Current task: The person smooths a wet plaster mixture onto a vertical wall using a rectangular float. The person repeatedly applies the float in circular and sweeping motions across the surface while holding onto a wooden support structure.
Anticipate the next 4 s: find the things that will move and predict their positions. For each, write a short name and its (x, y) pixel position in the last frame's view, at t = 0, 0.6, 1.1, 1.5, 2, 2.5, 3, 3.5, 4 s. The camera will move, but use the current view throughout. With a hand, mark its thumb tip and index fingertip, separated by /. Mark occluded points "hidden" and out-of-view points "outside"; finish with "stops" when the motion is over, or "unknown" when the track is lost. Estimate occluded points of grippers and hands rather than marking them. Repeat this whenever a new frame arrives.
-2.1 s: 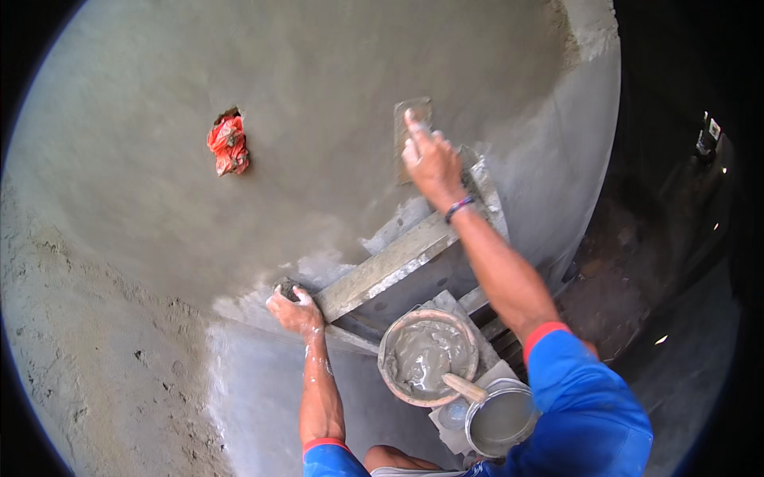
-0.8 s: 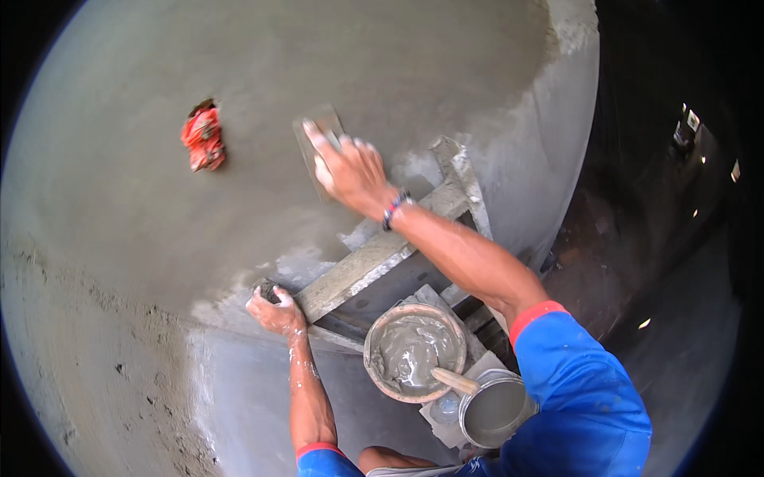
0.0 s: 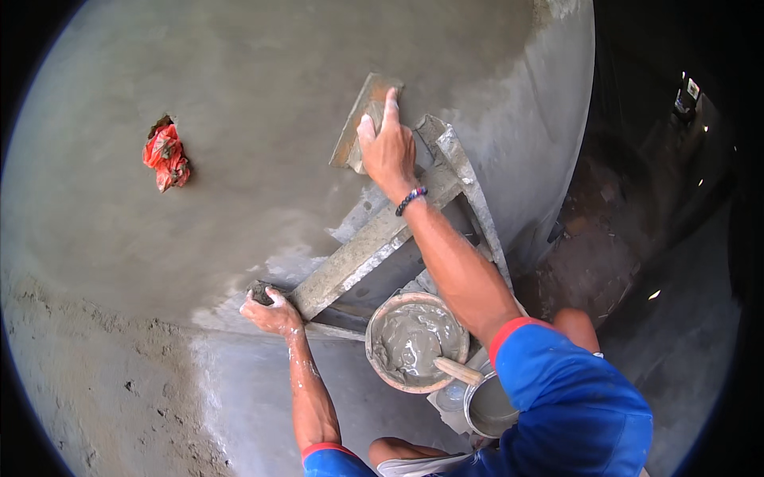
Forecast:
rectangular plastering float: (365, 123) (370, 139) (374, 163) (389, 165) (362, 186) (362, 190) (358, 196) (339, 212) (348, 200)
right hand: (363, 121)/(398, 91) (367, 141)/(397, 110) (375, 158)/(407, 132) (389, 160)/(420, 142) (365, 179)/(397, 156) (362, 183)/(393, 154) (359, 186)/(392, 161) (338, 204)/(371, 176) (348, 187)/(381, 161)

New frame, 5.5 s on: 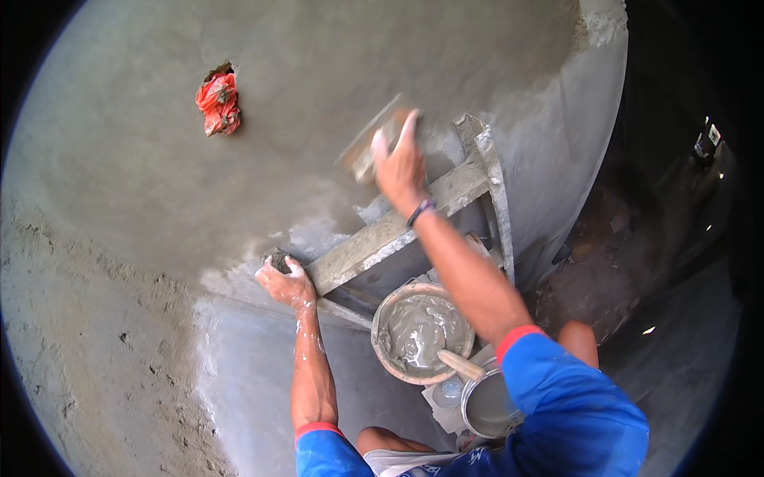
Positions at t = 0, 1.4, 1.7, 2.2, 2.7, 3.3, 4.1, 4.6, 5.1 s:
rectangular plastering float: (377, 140) (406, 119) (313, 208) (353, 186) (357, 123) (390, 85) (420, 84) (418, 19) (420, 112)
right hand: (381, 133)/(423, 113) (403, 110)/(445, 93) (320, 200)/(361, 169) (353, 175)/(394, 152) (368, 116)/(410, 88) (389, 82)/(420, 46) (418, 75)/(456, 58) (424, 11)/outside (427, 100)/(464, 102)

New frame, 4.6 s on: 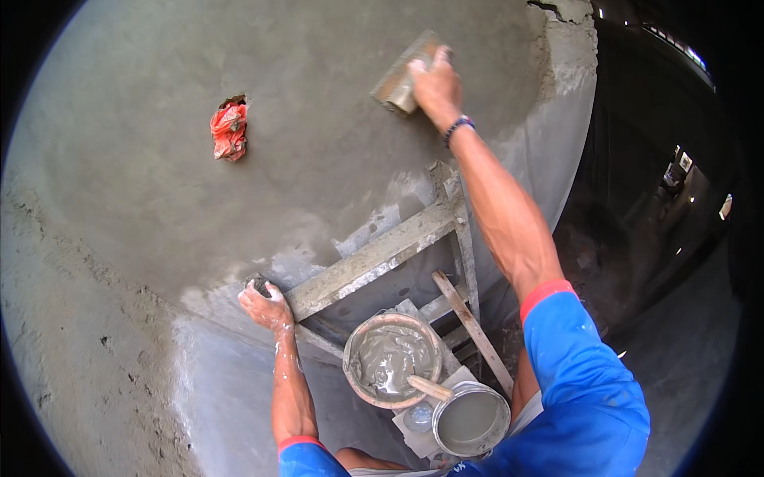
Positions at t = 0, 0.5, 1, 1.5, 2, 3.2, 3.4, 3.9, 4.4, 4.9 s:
rectangular plastering float: (407, 74) (399, 157) (445, 47) (467, 158) (447, 139) (477, 114) (470, 179) (524, 156) (513, 132) (506, 81)
right hand: (414, 68)/(446, 55) (406, 146)/(439, 150) (443, 43)/(452, 15) (469, 168)/(458, 145) (454, 147)/(434, 126) (472, 120)/(472, 91) (467, 176)/(465, 153) (508, 145)/(519, 129) (521, 122)/(531, 108) (506, 77)/(513, 57)

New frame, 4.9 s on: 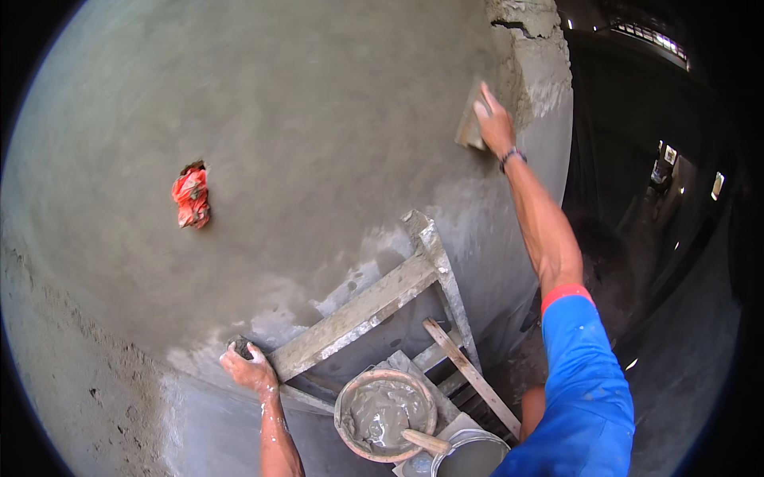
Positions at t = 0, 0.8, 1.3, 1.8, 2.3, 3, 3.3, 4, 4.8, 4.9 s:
rectangular plastering float: (475, 114) (474, 108) (451, 104) (422, 101) (416, 128) (437, 157) (437, 140) (435, 163) (409, 136) (418, 158)
right hand: (475, 110)/(480, 87) (475, 105)/(481, 85) (450, 103)/(452, 77) (418, 108)/(412, 77) (414, 125)/(414, 94) (431, 143)/(432, 113) (433, 138)/(434, 108) (429, 155)/(430, 125) (408, 140)/(406, 108) (414, 154)/(410, 124)

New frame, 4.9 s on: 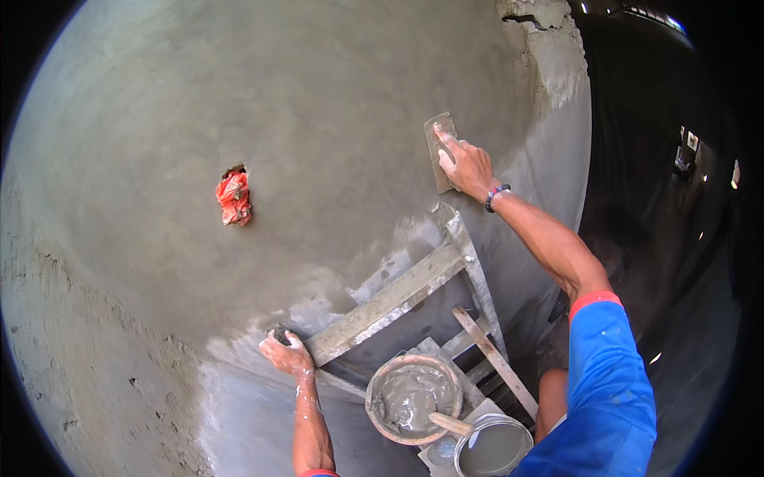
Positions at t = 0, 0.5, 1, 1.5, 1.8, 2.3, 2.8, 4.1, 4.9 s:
rectangular plastering float: (443, 153) (445, 145) (439, 133) (410, 126) (499, 153) (504, 127) (497, 69) (454, 60) (479, 116)
right hand: (439, 149)/(434, 120) (443, 140)/(438, 109) (438, 131)/(434, 101) (422, 131)/(409, 102) (491, 144)/(496, 121) (503, 117)/(510, 96) (488, 60)/(491, 40) (452, 55)/(450, 31) (479, 104)/(482, 80)

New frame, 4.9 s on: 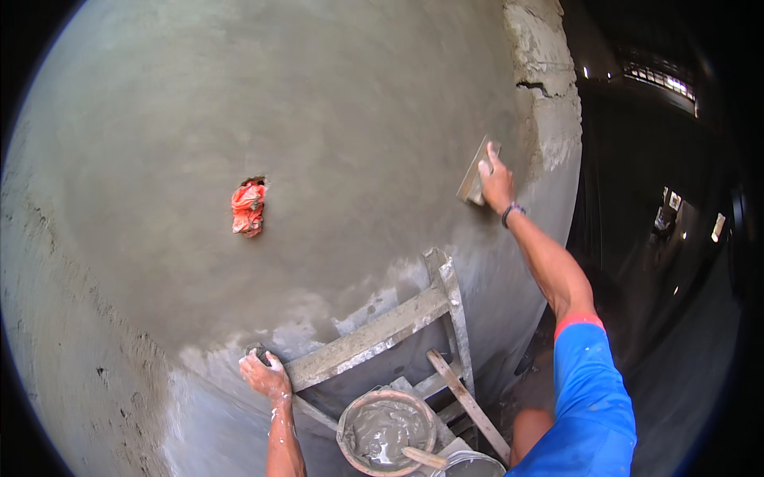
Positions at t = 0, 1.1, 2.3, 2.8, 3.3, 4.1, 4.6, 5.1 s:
rectangular plastering float: (479, 172) (445, 97) (402, 39) (423, 50) (331, 149) (177, 211) (171, 210) (202, 256)
left hand: (268, 356)/(254, 352) (268, 357)/(255, 354) (275, 353)/(262, 348) (275, 353)/(262, 349) (277, 350)/(265, 345) stops
right hand: (480, 161)/(487, 139) (451, 79)/(452, 57) (396, 29)/(396, 6) (427, 31)/(433, 13) (325, 140)/(311, 109) (192, 229)/(165, 207) (176, 225)/(152, 206) (221, 265)/(190, 257)

